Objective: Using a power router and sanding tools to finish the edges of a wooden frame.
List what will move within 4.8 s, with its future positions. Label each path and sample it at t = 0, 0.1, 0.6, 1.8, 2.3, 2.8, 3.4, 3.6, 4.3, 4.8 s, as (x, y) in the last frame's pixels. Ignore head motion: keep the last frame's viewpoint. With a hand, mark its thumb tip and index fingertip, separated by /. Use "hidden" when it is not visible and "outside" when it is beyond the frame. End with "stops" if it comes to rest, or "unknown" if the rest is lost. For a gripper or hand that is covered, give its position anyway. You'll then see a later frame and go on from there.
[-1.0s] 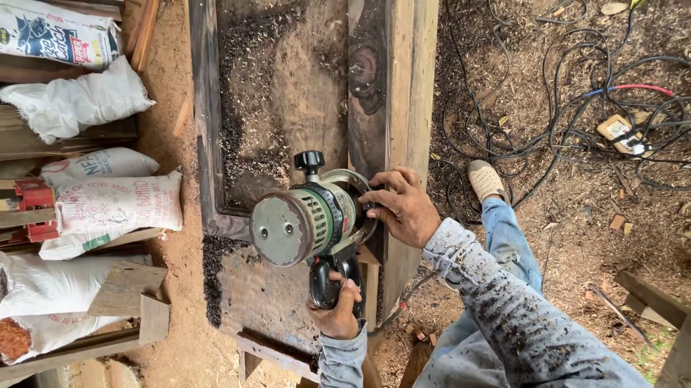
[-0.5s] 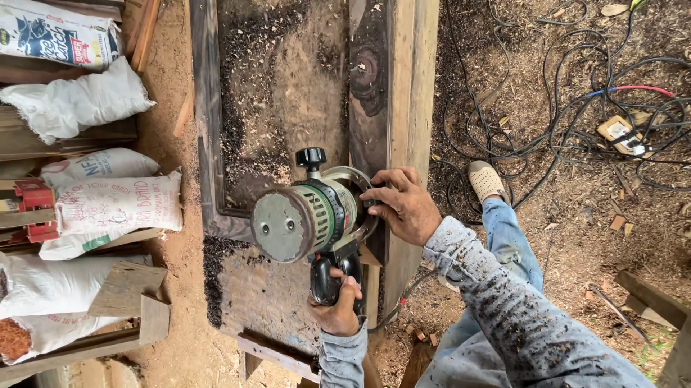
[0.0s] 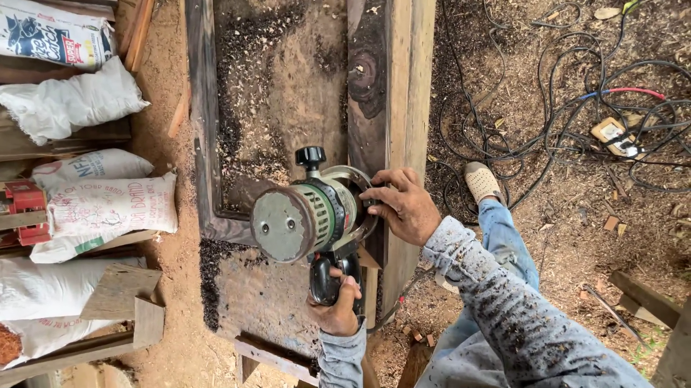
green and silver power router: (312, 216) (316, 213) (314, 212) (311, 209) (308, 209) (311, 203) (309, 204) (309, 204) (308, 198) (310, 196)
left hand: (347, 280)/(340, 273) (348, 278)/(341, 273) (347, 278)/(339, 273) (345, 274)/(338, 267) (344, 274)/(337, 269) (347, 270)/(339, 264) (345, 271)/(338, 265) (347, 270)/(339, 264) (343, 267)/(337, 261) (345, 265)/(338, 259)
right hand: (371, 211)/(365, 195) (374, 208)/(368, 193) (372, 208)/(366, 193) (371, 205)/(365, 189) (368, 204)/(361, 188) (369, 202)/(363, 184) (369, 201)/(361, 184) (370, 201)/(363, 186) (369, 196)/(364, 181) (371, 195)/(365, 181)

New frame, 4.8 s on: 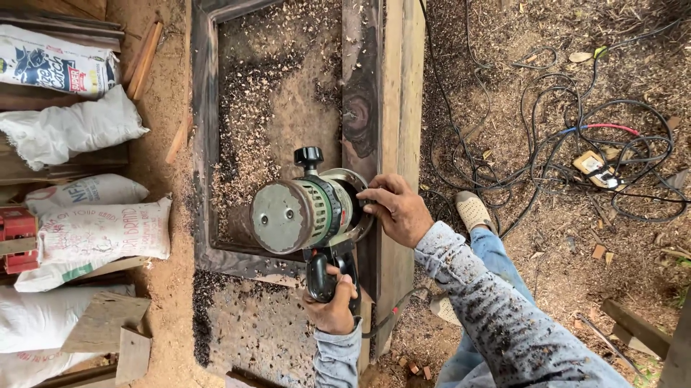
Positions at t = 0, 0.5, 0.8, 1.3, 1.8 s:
green and silver power router: (310, 211) (304, 205) (303, 204) stops

